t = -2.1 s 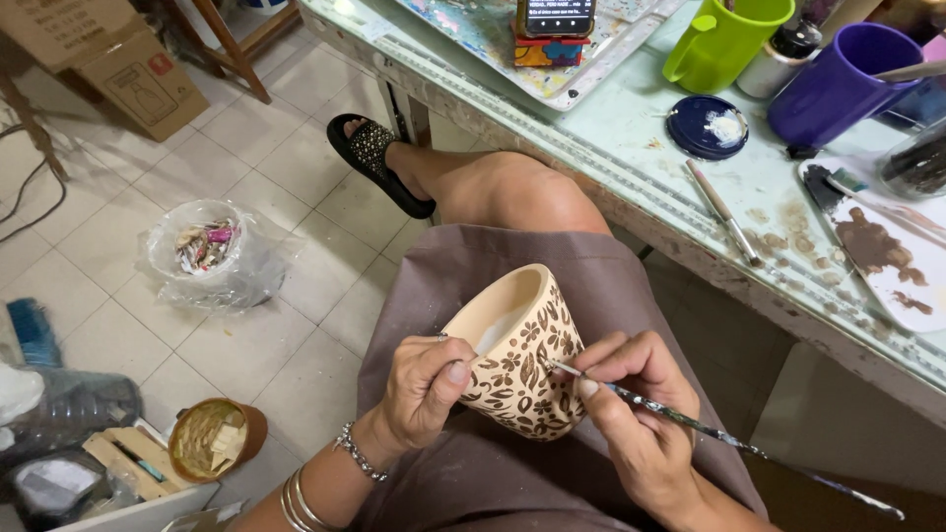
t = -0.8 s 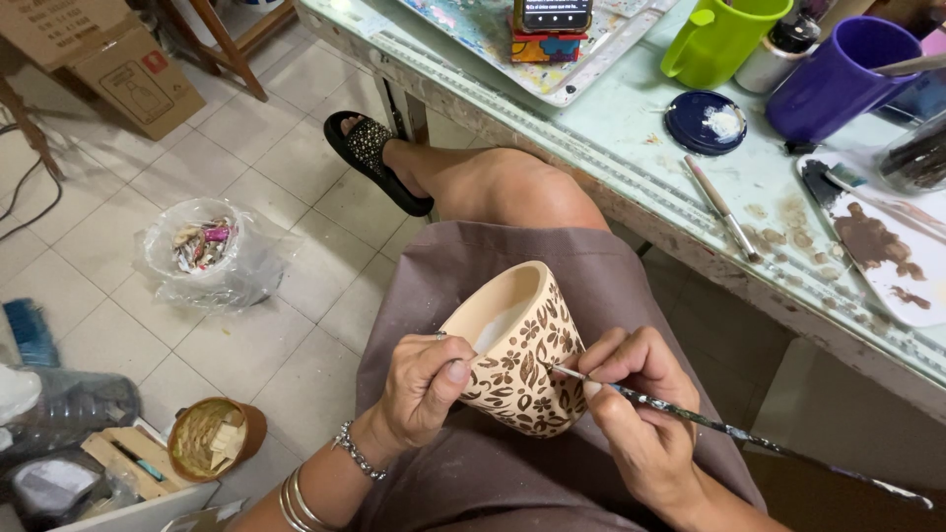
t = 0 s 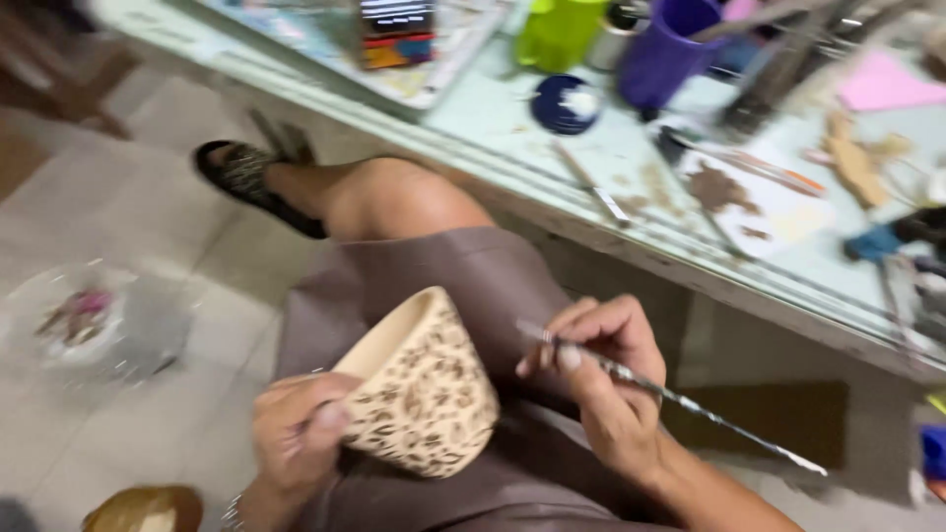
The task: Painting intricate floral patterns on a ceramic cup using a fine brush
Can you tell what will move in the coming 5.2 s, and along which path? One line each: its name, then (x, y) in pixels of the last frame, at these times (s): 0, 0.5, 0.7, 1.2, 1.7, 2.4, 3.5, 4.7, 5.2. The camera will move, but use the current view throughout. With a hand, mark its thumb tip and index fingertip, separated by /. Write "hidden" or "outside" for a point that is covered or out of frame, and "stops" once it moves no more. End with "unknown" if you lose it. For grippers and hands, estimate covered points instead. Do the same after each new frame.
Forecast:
cream ceramic cup with brown floral pattern: (420, 386) (411, 410) (409, 413) (432, 413) (417, 417) (407, 407) (433, 422) (427, 409) (427, 408)
long fine paintbrush with paint-speckled dark handle: (668, 395) (826, 168) (813, 160) (821, 161) (519, 136) (433, 19) (658, 444) (629, 440) (625, 435)
left hand: (338, 405)/(357, 405) (311, 393)/(342, 389) (308, 395)/(328, 385) (335, 387)/(358, 411) (334, 378)/(318, 424) (336, 375)/(316, 416) (357, 415)/(375, 419) (370, 429)/(381, 426) (371, 429)/(383, 425)
right hand: (570, 343)/(575, 342) (766, 166)/(762, 161) (746, 157)/(742, 156) (746, 158)/(750, 163) (484, 43)/(465, 25) outside (537, 411)/(544, 407) (515, 401)/(533, 399) (512, 401)/(525, 393)

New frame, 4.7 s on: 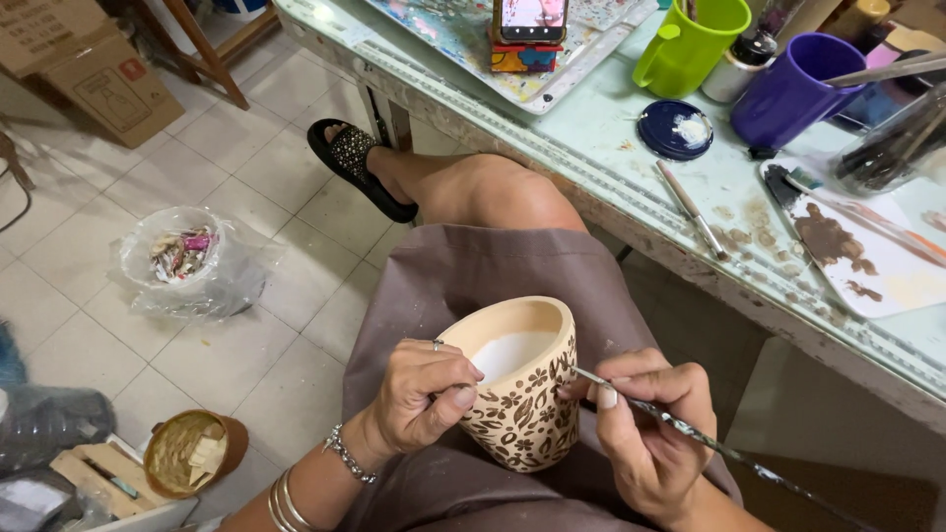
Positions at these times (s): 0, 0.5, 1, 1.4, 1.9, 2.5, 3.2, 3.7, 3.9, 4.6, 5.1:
long fine paintbrush with paint-speckled dark handle: (721, 449) (718, 443) (716, 442) (716, 441) (716, 441) (725, 447) (732, 441) (736, 440) (736, 442) (743, 431) (720, 434)
left hand: (469, 387)/(469, 391) (469, 387)/(471, 390) (469, 386)/(469, 391) (469, 386)/(471, 390) (468, 385)/(469, 390) (470, 383)/(471, 391) (469, 383)/(469, 392) (468, 384)/(468, 393) (469, 382)/(467, 393) (442, 365)/(454, 385) (442, 364)/(438, 388)
right hand: (608, 391)/(626, 393) (605, 390)/(619, 386) (601, 392)/(612, 384) (606, 390)/(616, 387) (599, 392)/(609, 384) (595, 395)/(607, 394) (604, 383)/(616, 382) (606, 387)/(615, 384) (604, 388)/(615, 386) (619, 382)/(628, 381) (593, 381)/(604, 377)

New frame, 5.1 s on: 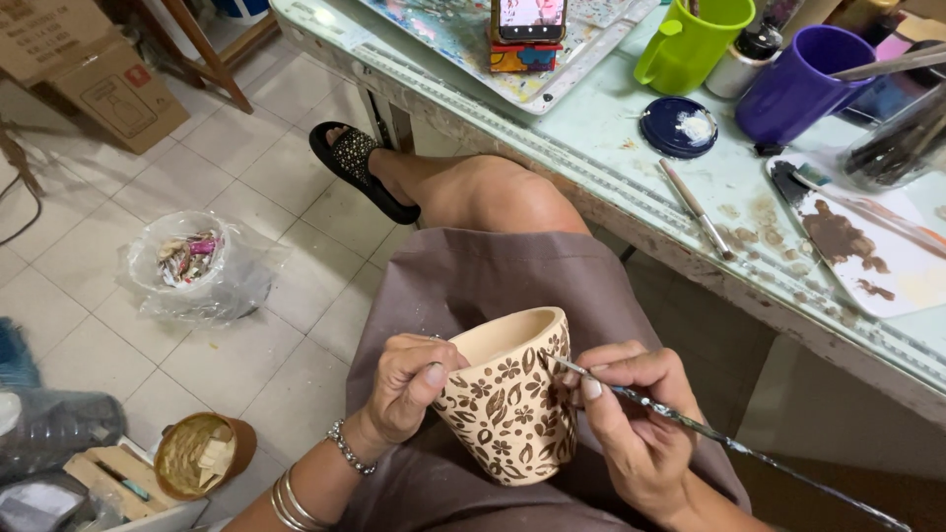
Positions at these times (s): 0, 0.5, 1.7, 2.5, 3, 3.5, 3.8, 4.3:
cream ceramic cup with brown floral pattern: (508, 396) (510, 395) (510, 393) (511, 393) (514, 393) (529, 400) (543, 416) (541, 413)
long fine paintbrush with paint-speckled dark handle: (724, 439) (728, 439) (727, 442) (729, 440) (835, 419) outside (917, 14) hidden
left hand: (441, 368)/(438, 392) (441, 368)/(444, 391) (441, 367)/(442, 390) (444, 367)/(441, 393) (442, 371)/(465, 370) (466, 399)/(477, 396) (459, 375)/(481, 380) (467, 383)/(478, 392)
right hand: (594, 385)/(605, 380) (590, 386)/(599, 384) (590, 388)/(587, 385) (598, 389)/(596, 388) (699, 338)/(718, 336) (870, 131)/(875, 136) (872, 26)/(875, 22) (882, 23)/(871, 36)

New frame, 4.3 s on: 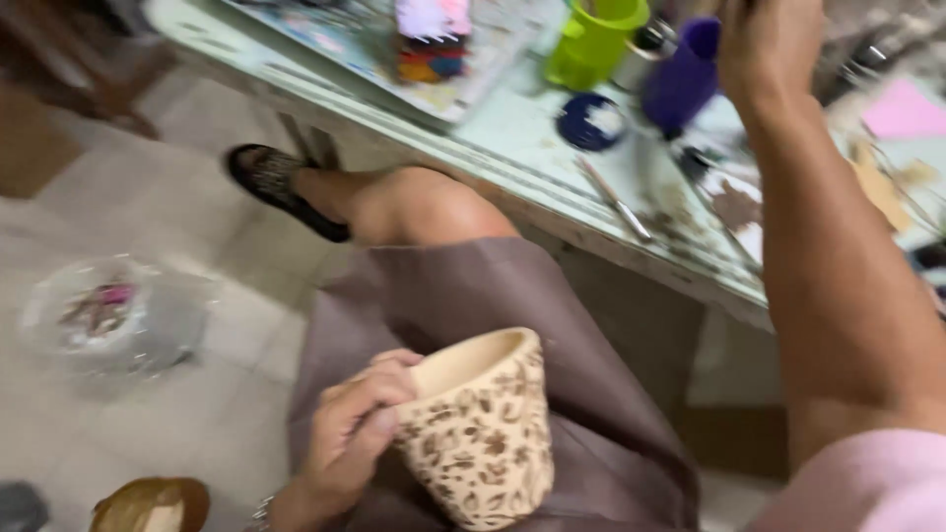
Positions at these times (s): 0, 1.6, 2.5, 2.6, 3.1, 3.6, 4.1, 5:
long fine paintbrush with paint-speckled dark handle: hidden (765, 251) (647, 472) (661, 471) (657, 468) (644, 468) (636, 470) (643, 470)
right hand: (748, 7)/(741, 19) (814, 271)/(766, 252) (560, 436)/(578, 434) (568, 436)/(581, 432) (563, 434)/(588, 435) (554, 436)/(578, 438) (556, 433)/(577, 436) (555, 441)/(578, 441)

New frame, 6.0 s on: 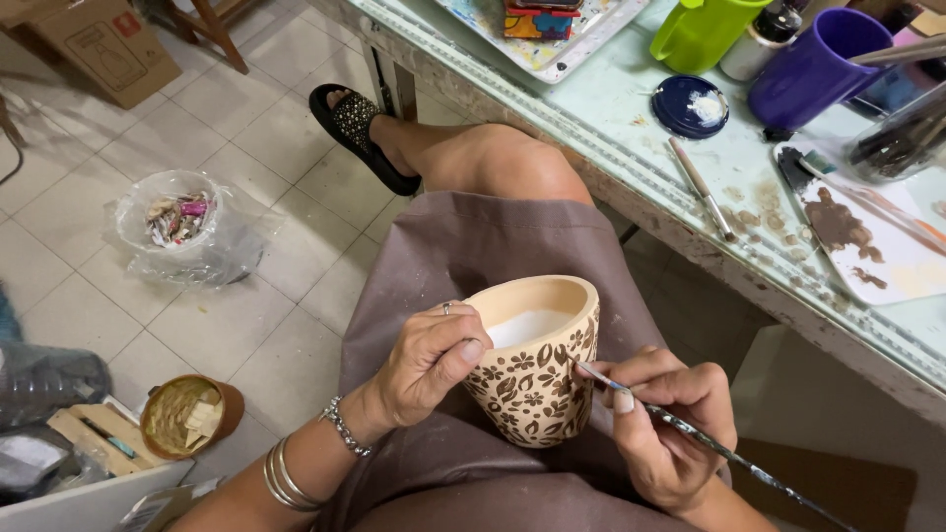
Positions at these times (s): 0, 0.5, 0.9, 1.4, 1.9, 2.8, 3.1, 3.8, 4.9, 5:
long fine paintbrush with paint-speckled dark handle: (712, 446) (716, 449) (717, 448) (712, 448) (762, 444) (625, 15) outside (863, 258) (702, 424) (702, 424)
right hand: (626, 396)/(649, 405) (626, 403)/(649, 410) (629, 399)/(651, 406) (625, 402)/(648, 407) (693, 383)/(682, 390) outside outside (838, 192)/(789, 158) (613, 381)/(633, 385) (613, 381)/(632, 382)

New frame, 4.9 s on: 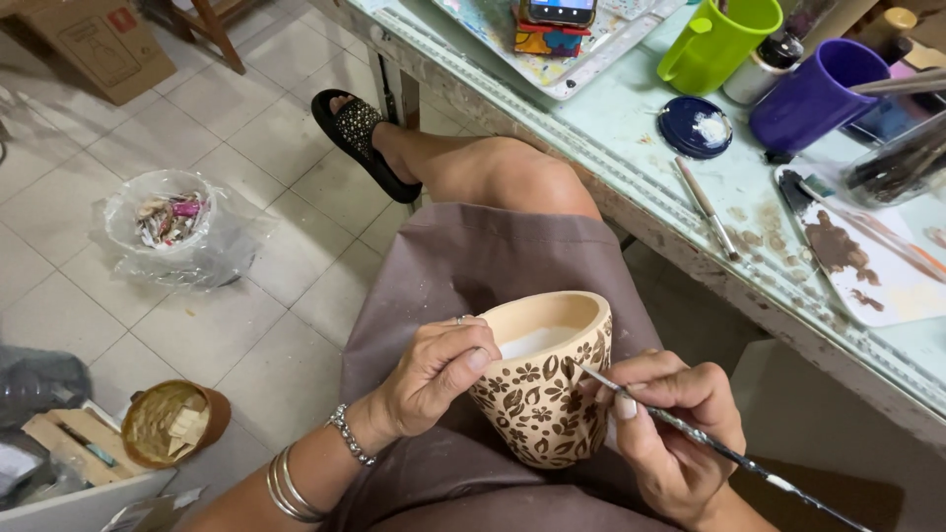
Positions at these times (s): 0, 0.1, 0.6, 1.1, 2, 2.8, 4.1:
long fine paintbrush with paint-speckled dark handle: (715, 446) (716, 446) (720, 449) (713, 451) (710, 460) (703, 461) (698, 465)
right hand: (626, 401)/(647, 406) (626, 401)/(645, 402) (627, 402)/(647, 405) (630, 408)/(649, 415) (629, 425)/(642, 425) (624, 420)/(638, 420) (621, 426)/(624, 424)

